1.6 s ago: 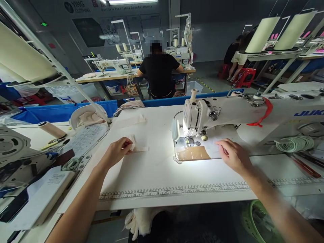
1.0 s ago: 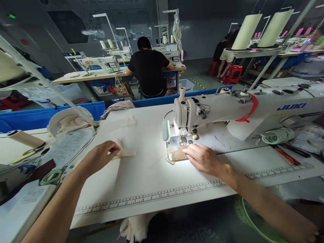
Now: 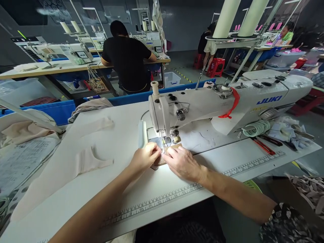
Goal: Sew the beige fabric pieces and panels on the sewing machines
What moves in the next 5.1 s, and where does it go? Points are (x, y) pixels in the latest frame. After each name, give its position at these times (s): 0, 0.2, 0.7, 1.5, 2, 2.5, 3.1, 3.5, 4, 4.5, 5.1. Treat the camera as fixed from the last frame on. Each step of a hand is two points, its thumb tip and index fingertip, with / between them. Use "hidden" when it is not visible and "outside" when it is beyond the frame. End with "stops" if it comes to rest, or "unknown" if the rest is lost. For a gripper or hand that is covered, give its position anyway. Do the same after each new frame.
beige fabric panel: (139, 186) (140, 185) (140, 185) (122, 185) (123, 176) (125, 174) (124, 169) (123, 170) (148, 168) (100, 206) (96, 194)
small pale fabric piece: (161, 156) (162, 156) (163, 154) (163, 154) (165, 146) (164, 145) (163, 145) (159, 145) (154, 159) (159, 158) (158, 159)
left hand: (159, 151)/(158, 155) (158, 151)/(158, 155) (159, 151)/(158, 155) (161, 164)/(166, 157) (162, 156)/(164, 151) (162, 155)/(165, 150) (161, 153)/(163, 148) unknown
right hand: (170, 159)/(166, 159) (171, 159)/(168, 160) (173, 156)/(170, 158) (170, 158)/(166, 157) (177, 144)/(176, 149) (176, 142)/(174, 145) (173, 137)/(175, 143) (174, 143)/(175, 149) (157, 158)/(155, 154) (165, 152)/(164, 156) (168, 151)/(166, 154)

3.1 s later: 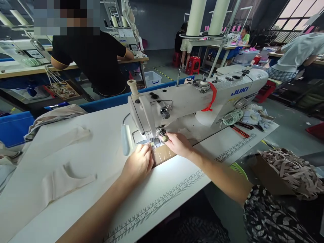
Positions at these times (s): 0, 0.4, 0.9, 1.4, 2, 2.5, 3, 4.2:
beige fabric panel: (111, 182) (109, 183) (137, 172) (90, 224) (87, 212) (78, 207) stops
beige fabric panel: (70, 138) (70, 138) (70, 138) (70, 138) (70, 138) (24, 222) (116, 193) (130, 181)
small pale fabric piece: (152, 146) (149, 147) (145, 164) (149, 162) (148, 163) (147, 166) (149, 163) (152, 152)
right hand: (162, 137)/(164, 143) (163, 142)/(165, 148) (148, 161)/(145, 158) (156, 153)/(155, 157) (159, 151)/(157, 155) (168, 157)/(158, 163) (163, 161)/(157, 164) (166, 153)/(156, 153)

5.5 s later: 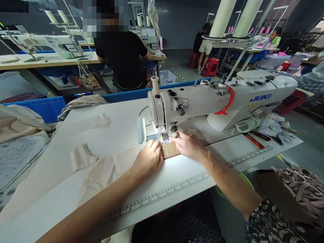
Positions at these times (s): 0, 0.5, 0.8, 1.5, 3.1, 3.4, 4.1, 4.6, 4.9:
beige fabric panel: (63, 167) (63, 167) (63, 167) (63, 167) (63, 167) (63, 167) (63, 167) (63, 167) (49, 183)
small pale fabric piece: hidden hidden hidden hidden hidden (189, 136) (190, 135) (161, 149) (161, 149)
left hand: (161, 152)/(163, 147) (162, 152)/(164, 147) (161, 152)/(164, 146) (151, 141)/(155, 136) unknown
right hand: (178, 141)/(174, 143) (171, 133)/(172, 138) (171, 134)/(173, 138) (167, 144)/(167, 147) (196, 164)/(191, 168) (195, 134)/(193, 136) (195, 137)/(194, 138) (199, 134)/(199, 136) (199, 133)/(197, 133)

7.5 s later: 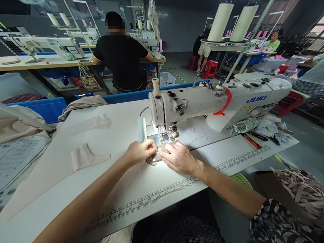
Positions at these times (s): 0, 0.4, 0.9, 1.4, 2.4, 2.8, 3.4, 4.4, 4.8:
beige fabric panel: (129, 182) (122, 177) (126, 167) (125, 168) (122, 165) (122, 195) (93, 204) (100, 176) (100, 176)
beige fabric panel: (92, 124) (92, 124) (92, 124) (92, 124) (92, 124) (92, 124) (92, 124) (38, 193) (119, 179)
small pale fabric piece: (158, 155) (159, 152) (161, 143) (161, 143) (158, 143) (153, 155) (154, 158) (154, 156) (157, 152)
left hand: (155, 149)/(153, 152) (159, 164)/(163, 155) (161, 153)/(164, 146) (162, 153)/(164, 148) (154, 145)/(155, 143) (147, 157)/(145, 164) (115, 164)/(113, 169) (77, 145)/(75, 146) (139, 149)/(136, 152)
right hand: (163, 156)/(163, 156) (163, 156)/(163, 156) (174, 142)/(171, 143) (173, 143)/(172, 147) (172, 138)/(174, 144) (154, 155)/(160, 152) (162, 149)/(165, 156) (168, 151)/(167, 153) unknown

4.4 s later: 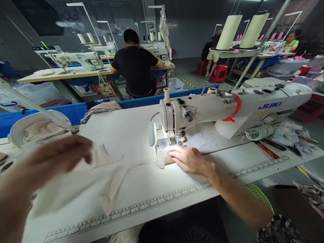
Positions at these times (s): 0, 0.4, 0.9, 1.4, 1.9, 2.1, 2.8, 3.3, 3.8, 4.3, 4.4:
beige fabric panel: (63, 186) (129, 180) (139, 186) (140, 184) (140, 185) (140, 184) (133, 171) (134, 171) (133, 168) stops
small pale fabric piece: (162, 159) (165, 155) (169, 151) (170, 151) (170, 151) (169, 150) hidden hidden hidden hidden hidden
left hand: (98, 145)/(95, 146) (149, 151)/(146, 155) (169, 148)/(165, 152) (167, 150)/(164, 153) (167, 149)/(164, 153) (164, 148)/(164, 150) (168, 158)/(168, 152) (169, 156)/(168, 153) (168, 156)/(169, 150) (167, 153)/(171, 147) (167, 152)/(170, 147)

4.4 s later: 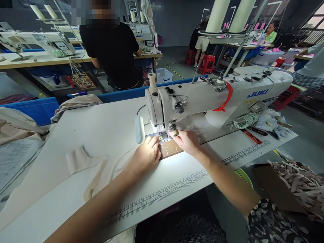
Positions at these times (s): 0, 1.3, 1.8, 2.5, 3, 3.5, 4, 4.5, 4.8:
beige fabric panel: (62, 169) (62, 169) (62, 169) (62, 169) (62, 169) (62, 169) (48, 183) (98, 186) (129, 183)
small pale fabric piece: hidden hidden hidden (186, 134) (169, 145) (159, 148) (159, 148) (159, 149) (158, 153)

